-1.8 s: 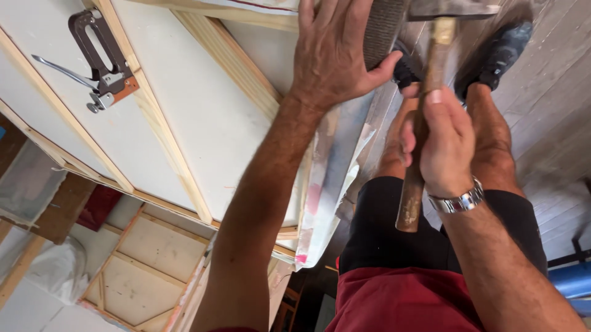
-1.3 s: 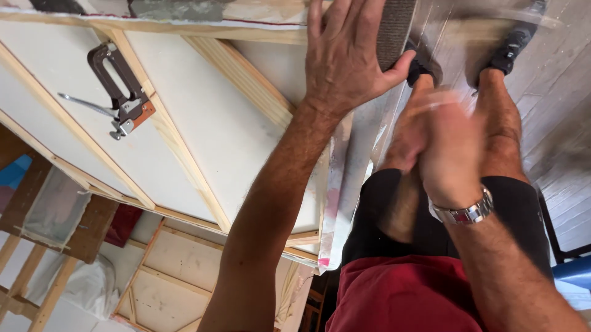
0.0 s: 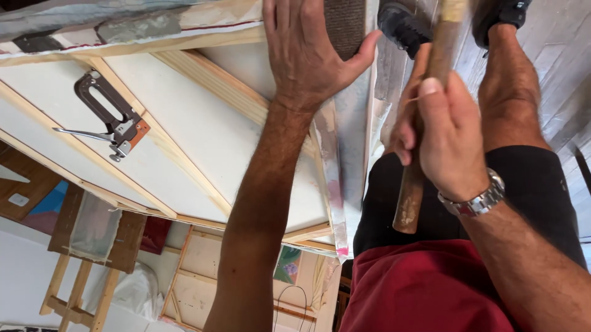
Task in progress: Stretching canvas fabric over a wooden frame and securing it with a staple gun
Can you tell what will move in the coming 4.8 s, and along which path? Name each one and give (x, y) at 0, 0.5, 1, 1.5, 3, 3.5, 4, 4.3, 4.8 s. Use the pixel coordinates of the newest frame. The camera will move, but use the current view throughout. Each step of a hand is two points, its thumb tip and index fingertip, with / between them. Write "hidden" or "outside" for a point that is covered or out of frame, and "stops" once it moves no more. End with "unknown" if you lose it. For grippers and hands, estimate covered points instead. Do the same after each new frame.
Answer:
wooden-handled hammer: (437, 74) (399, 75) (429, 83) (453, 70) (397, 82) (403, 80) (427, 77) (481, 78) (430, 73)
textured brown wooden block: (345, 23) (346, 26) (341, 29) (338, 23) (343, 33) (340, 35) (337, 31) (335, 29) (349, 26)
large canvas on wooden stretcher frame: (180, 138) (176, 136) (173, 136) (172, 134) (178, 134) (175, 136) (169, 132) (165, 130) (183, 129)
right hand: (427, 80)/(414, 100) (390, 87)/(381, 105) (425, 74)/(394, 100) (443, 80)/(434, 101) (403, 79)/(386, 122) (399, 85)/(403, 59) (419, 81)/(415, 98) (467, 86)/(460, 102) (419, 81)/(424, 98)

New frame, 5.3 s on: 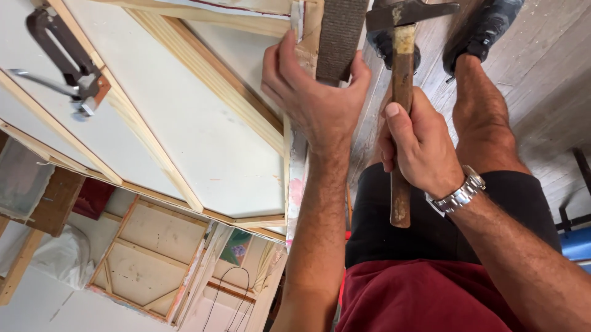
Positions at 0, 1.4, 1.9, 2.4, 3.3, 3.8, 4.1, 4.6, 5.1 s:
wooden-handled hammer: (402, 97) (390, 79) (399, 80) (401, 67) outside outside outside outside outside
metal staple gun: (69, 65) (69, 65) (76, 55) (72, 68) (88, 71) (100, 73) stops
textured brown wooden block: (340, 35) (362, 34) (371, 35) (361, 37) outside (382, 52) (348, 14) (372, 35) (390, 47)
large canvas on wooden stretcher frame: (143, 101) (107, 122) (94, 115) (113, 105) (81, 73) (81, 73) (81, 73) (84, 94) (111, 106)
left hand: (353, 53)/(286, 36) (269, 78)/(230, 43) (121, 74)/(118, 79) (107, 71)/(96, 77) (128, 77)/(115, 81) (265, 96)/(250, 84) outside outside outside
right hand: (391, 103)/(392, 120) (369, 29)/(385, 28) (377, 29)/(388, 43) (367, 38)/(390, 32) outside (405, 61)/outside (369, 27)/outside (362, 30)/outside (383, 31)/outside

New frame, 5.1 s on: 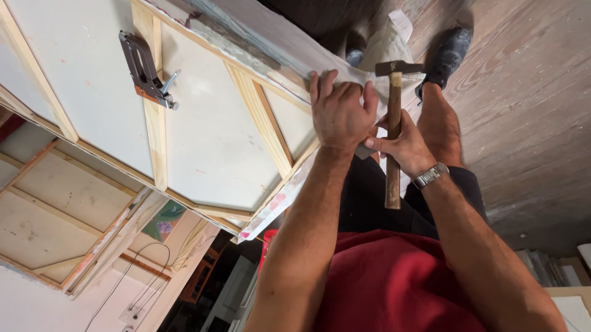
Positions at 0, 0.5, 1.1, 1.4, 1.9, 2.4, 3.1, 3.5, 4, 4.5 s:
wooden-handled hammer: (394, 124) (397, 116) (403, 125) (412, 145) (436, 144) (433, 182) (423, 219) (423, 239) (397, 201) (413, 183)
textured brown wooden block: (367, 148) (367, 145) (367, 142) (367, 161) (385, 149) (381, 140) (382, 141) (379, 153) (341, 158) (351, 177)
left hand: (369, 84)/(359, 95) (368, 81)/(360, 97) (368, 81)/(360, 84) (348, 140)/(342, 133) (385, 154)/(386, 147) (377, 144)/(378, 141) (377, 146)/(377, 145) (373, 160)/(380, 148) (340, 156)/(349, 148) (350, 188)/(353, 170)
right hand: (367, 140)/(384, 123) (368, 136)/(388, 118) (364, 149)/(389, 129) (379, 174)/(401, 155) (400, 168)/(426, 149) (429, 181)/(420, 181) (417, 214)/(411, 209) (434, 222)/(426, 220) (393, 199)/(390, 209) (404, 191)/(407, 186)

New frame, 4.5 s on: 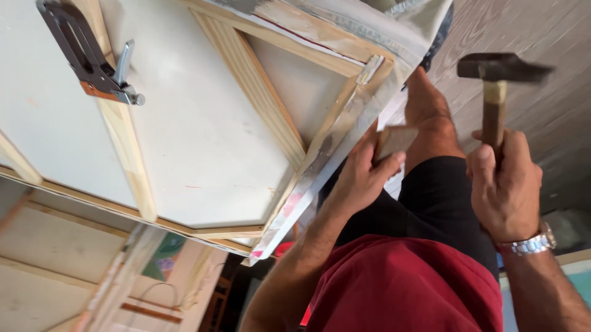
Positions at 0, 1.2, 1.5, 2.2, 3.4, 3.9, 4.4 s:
wooden-handled hammer: (493, 129) (457, 1) outside outside (459, 3) (494, 7) outside
textured brown wooden block: (394, 143) (440, 169) (429, 169) (420, 167) (425, 160) (460, 156) (432, 166)
large canvas on wooden stretcher frame: (134, 111) (223, 147) (221, 149) (222, 145) (223, 140) (217, 137) (219, 145)
left hand: (399, 157)/(393, 134) (451, 173)/(445, 181) (440, 174)/(436, 179) (430, 171)/(425, 181) (435, 165)/(431, 170) (470, 162)/(461, 169) (438, 172)/(438, 163)
right hand: (484, 142)/(480, 138) (411, 34)/(438, 12) (407, 30)/(429, 7) (431, 31)/(449, 5) (415, 43)/(434, 23) (448, 21)/(471, 14) outside

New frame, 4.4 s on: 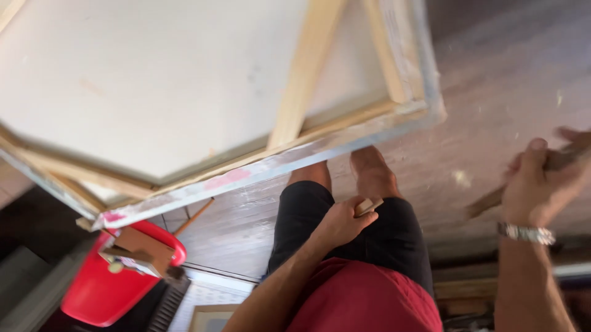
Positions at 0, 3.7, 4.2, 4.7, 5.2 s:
large canvas on wooden stretcher frame: (175, 69) (132, 165) (146, 167) (151, 161) (128, 174)
left hand: (375, 214)/(370, 206) (121, 218)/(119, 223) (117, 215)/(108, 215) (121, 211)/(121, 211) (123, 220)/(102, 225)

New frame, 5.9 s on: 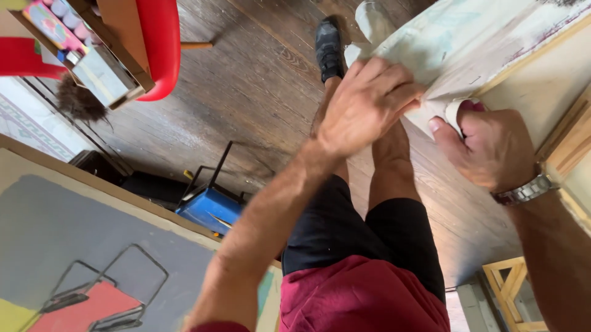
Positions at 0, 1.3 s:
large canvas on wooden stretcher frame: (526, 74) (539, 92)
left hand: (416, 99)/(416, 85) (442, 101)/(435, 83)

